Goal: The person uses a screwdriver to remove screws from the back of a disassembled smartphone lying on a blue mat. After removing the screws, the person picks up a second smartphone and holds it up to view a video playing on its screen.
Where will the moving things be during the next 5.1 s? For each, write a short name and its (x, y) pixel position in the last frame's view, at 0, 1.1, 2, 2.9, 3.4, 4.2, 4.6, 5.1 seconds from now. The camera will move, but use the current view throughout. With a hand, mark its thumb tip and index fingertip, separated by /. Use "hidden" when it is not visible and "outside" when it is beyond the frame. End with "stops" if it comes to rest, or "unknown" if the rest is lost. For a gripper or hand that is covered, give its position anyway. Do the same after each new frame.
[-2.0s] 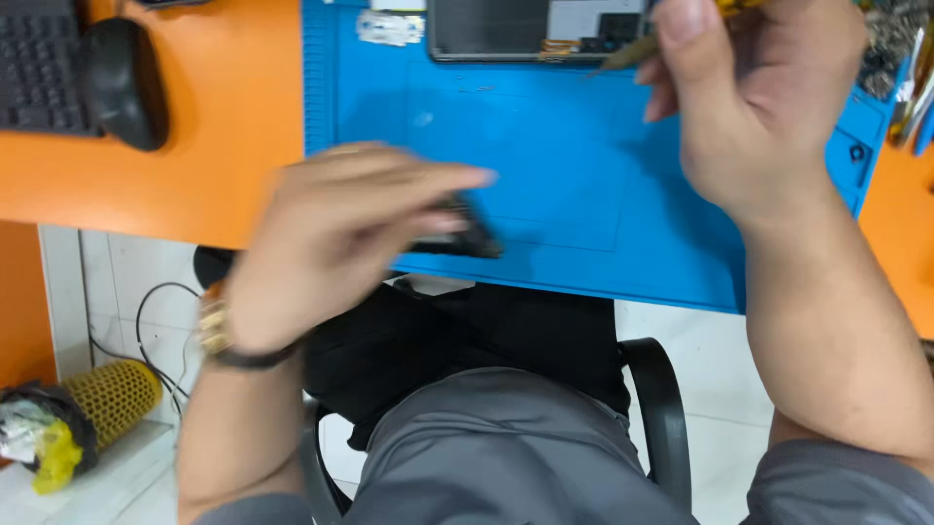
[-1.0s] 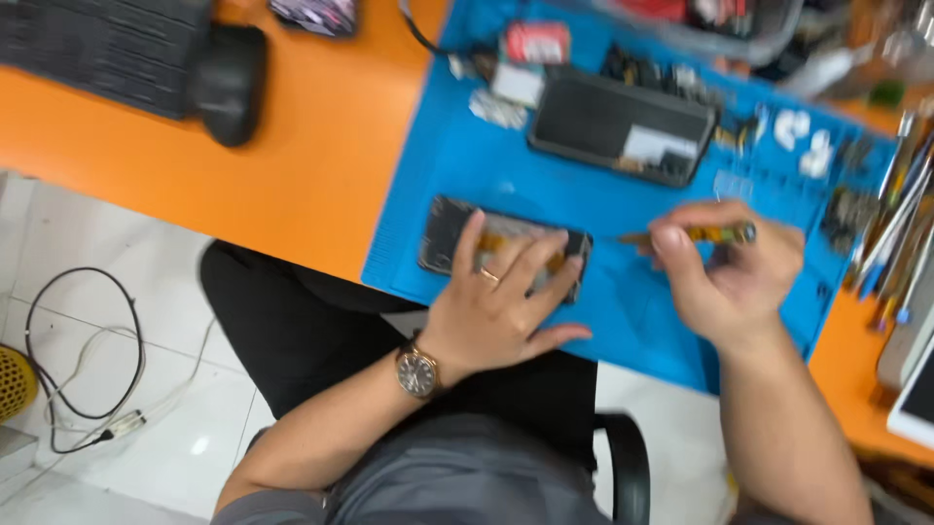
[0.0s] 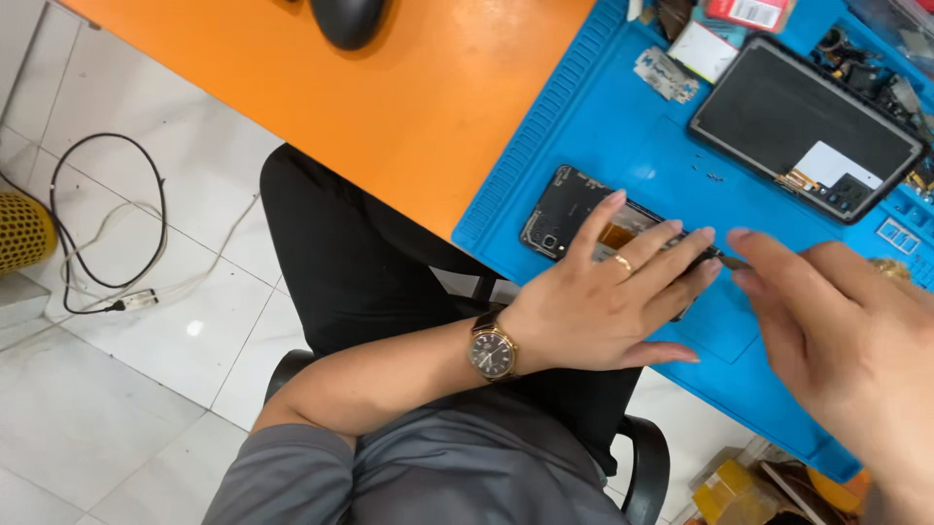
disassembled black smartphone with orange flex cable: (620, 239) (610, 238) (621, 248) (623, 247) (624, 244) (636, 250) (626, 249) (628, 248)
yellow precision screwdriver: (747, 267) hidden (739, 274) (854, 245) (856, 214) (806, 254) (764, 285) (758, 291)
left hand: (702, 365)/(719, 260) (688, 351)/(709, 258) (702, 344)/(719, 273) (700, 340)/(723, 264) (703, 345)/(737, 275) (674, 261)/(664, 217) (655, 269)/(647, 251) (651, 272)/(658, 257)
right hand: (747, 296)/(739, 237) (720, 274)/(777, 309) (710, 279)/(780, 307) (812, 233)/(819, 228) (835, 196)/(821, 191) (785, 240)/(774, 230) (746, 282)/(734, 261) (732, 283)/(723, 267)

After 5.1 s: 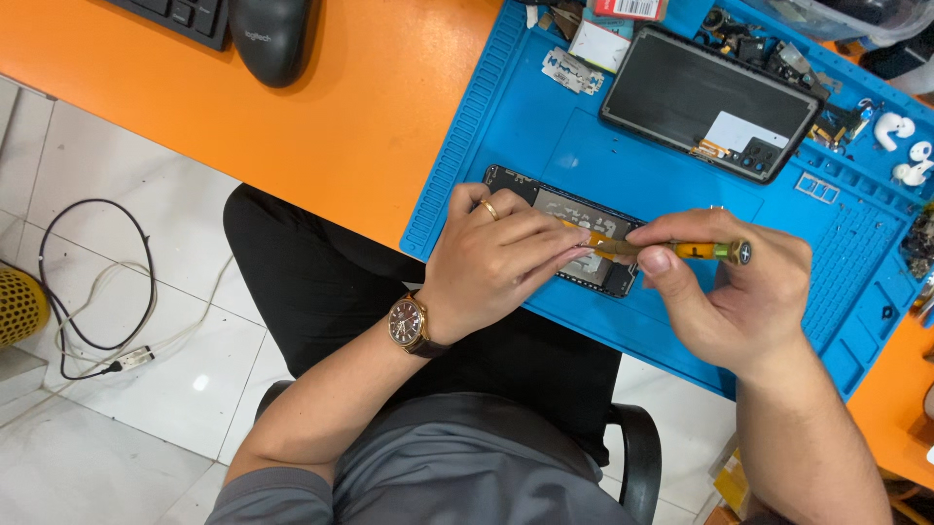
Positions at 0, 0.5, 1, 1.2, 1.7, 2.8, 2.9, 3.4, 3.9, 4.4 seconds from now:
yellow precision screwdriver: (671, 251) (676, 248) (675, 248) (676, 249) (677, 251) (665, 251) (661, 253) (715, 300) (683, 301) hidden
right hand: (647, 247)/(641, 234) (648, 244)/(645, 232) (649, 246)/(645, 231) (649, 248)/(645, 232) (649, 249)/(647, 234) (634, 246)/(638, 233) (630, 246)/(636, 234) (687, 291)/(694, 281) (659, 299)/(650, 254) (666, 275)/(652, 294)

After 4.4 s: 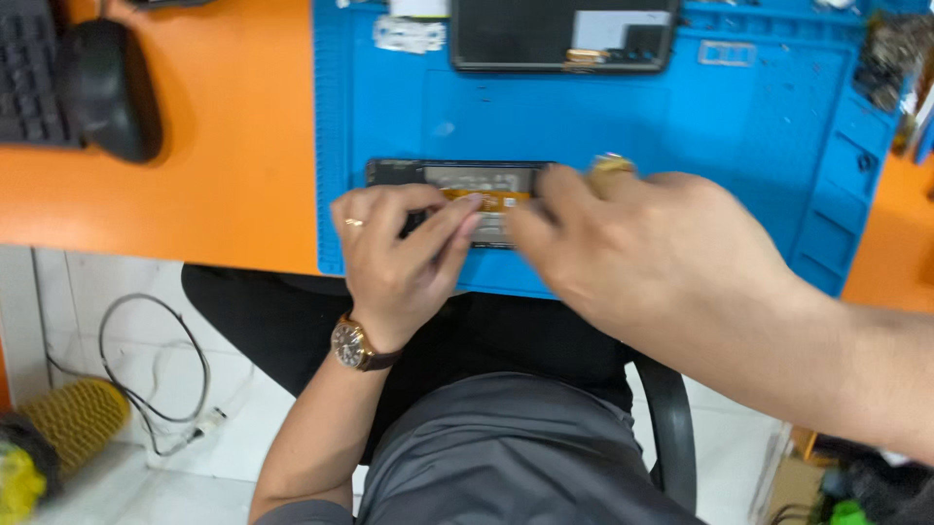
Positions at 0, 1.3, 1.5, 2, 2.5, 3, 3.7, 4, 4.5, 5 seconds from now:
disassembled black smartphone with orange flex cable: (460, 204) (424, 212) (429, 208) (431, 199) (443, 196) (440, 201) (432, 205) (434, 203) (435, 199) (448, 192)
yellow precision screwdriver: hidden (593, 247) (644, 206) (563, 197) (563, 204) (596, 195) (707, 244) (653, 258) (646, 257) (634, 266)
left hand: (473, 214)/(475, 200) (444, 213)/(450, 217) (451, 212)/(451, 212) (470, 215)/(456, 209) (475, 214)/(462, 214) (483, 221)/(458, 218) (463, 219)/(452, 224) (468, 220)/(451, 218) (462, 212)/(459, 218) (485, 209)/(469, 207)
right hand: (571, 211)/(559, 236) (574, 269)/(566, 235) (611, 219)/(619, 198) (544, 207)/(541, 187) (554, 214)/(551, 187) (571, 213)/(569, 180) (724, 244)/(720, 219) (646, 257)/(666, 235) (633, 254)/(658, 234) (616, 276)/(632, 247)

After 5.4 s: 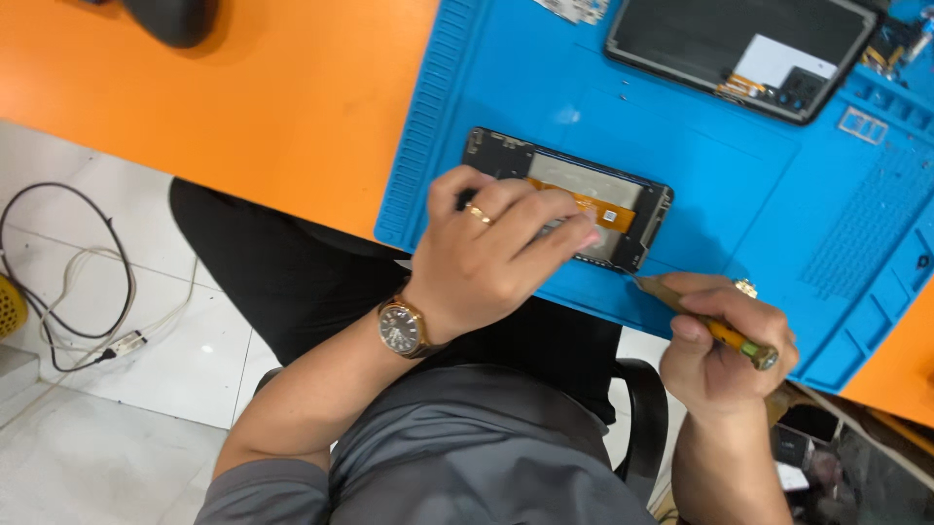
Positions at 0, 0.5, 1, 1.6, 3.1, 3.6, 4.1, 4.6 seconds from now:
disassembled black smartphone with orange flex cable: (562, 201) (537, 209) (538, 205) (552, 197) (563, 190) (558, 203) (562, 213) (565, 218)
yellow precision screwdriver: (706, 319) (668, 311) (698, 288) (691, 286) (695, 270) (713, 321) hidden hidden
left hand: (597, 221)/(584, 225) (570, 224)/(563, 233) (564, 230)/(561, 235) (569, 217)/(574, 240) (604, 266)/(582, 264) (590, 261)/(580, 267) (588, 259)/(586, 258) (592, 265)/(591, 255)
right hand: (686, 326)/(702, 299) (633, 316)/(644, 285) (688, 290)/(710, 261) (684, 299)/(690, 270) (700, 256)/(681, 258) (707, 311)/(712, 296) outside (443, 469)/(480, 505)

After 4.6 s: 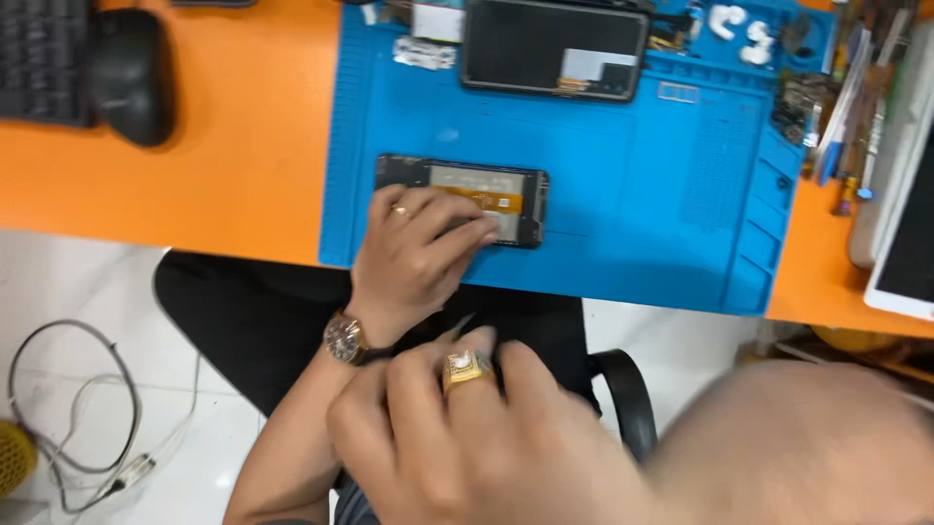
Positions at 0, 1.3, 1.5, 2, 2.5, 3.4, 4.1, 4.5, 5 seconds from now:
yellow precision screwdriver: hidden (576, 223) (571, 219) (567, 224) (599, 246) (584, 259) (525, 240) (530, 244) (521, 242)
left hand: (493, 231)/(490, 224) (499, 225)/(489, 219) (500, 227)/(492, 223) (504, 222)/(489, 224) (512, 227)/(484, 232) (508, 219)/(485, 222) (499, 224)/(482, 225) (493, 235)/(477, 231) (492, 231)/(476, 229)
right hand: (362, 368)/(395, 389) (574, 218)/(572, 215) (567, 213)/(567, 213) (560, 221)/(564, 215) (589, 251)/(583, 239) (566, 264)/(568, 254) (570, 252)/(540, 255) (542, 274)/(600, 272) (531, 262)/(599, 272)

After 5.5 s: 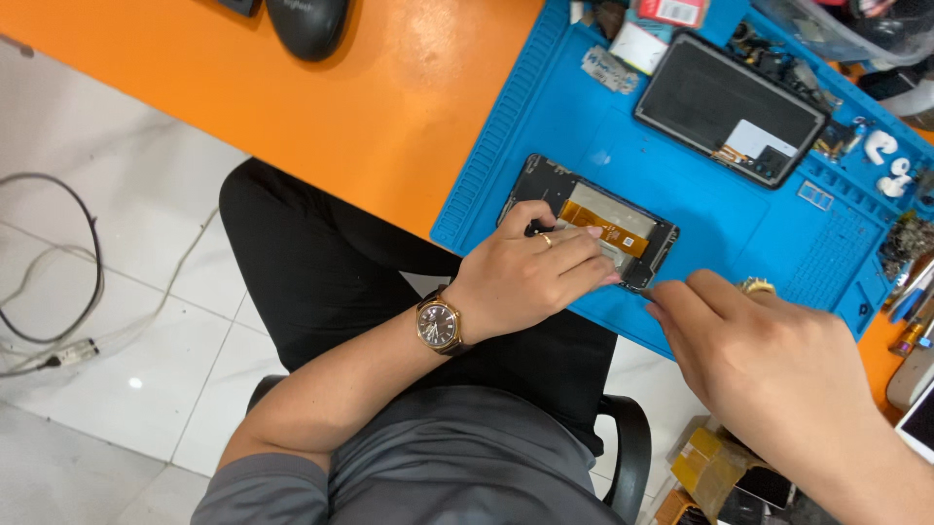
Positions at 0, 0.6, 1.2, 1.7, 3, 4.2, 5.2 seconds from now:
disassembled black smartphone with orange flex cable: (590, 225) (590, 221) (608, 219) (607, 218) (602, 222) (602, 219) (609, 227)
yellow precision screwdriver: (647, 296) (688, 258) (739, 255) (721, 257) (694, 283) (713, 281) (838, 314)
left hand: (616, 271)/(603, 264) (613, 253)/(609, 261) (640, 257)/(616, 251) (638, 263)/(611, 251) (620, 255)/(611, 252) (620, 247)/(618, 251) (633, 261)/(613, 254)
right hand: (650, 322)/(666, 308) (654, 268)/(659, 265) (718, 261)/(712, 238) (701, 264)/(701, 244) (660, 289)/(667, 270) (674, 287)/(749, 247) (800, 307)/(803, 287)

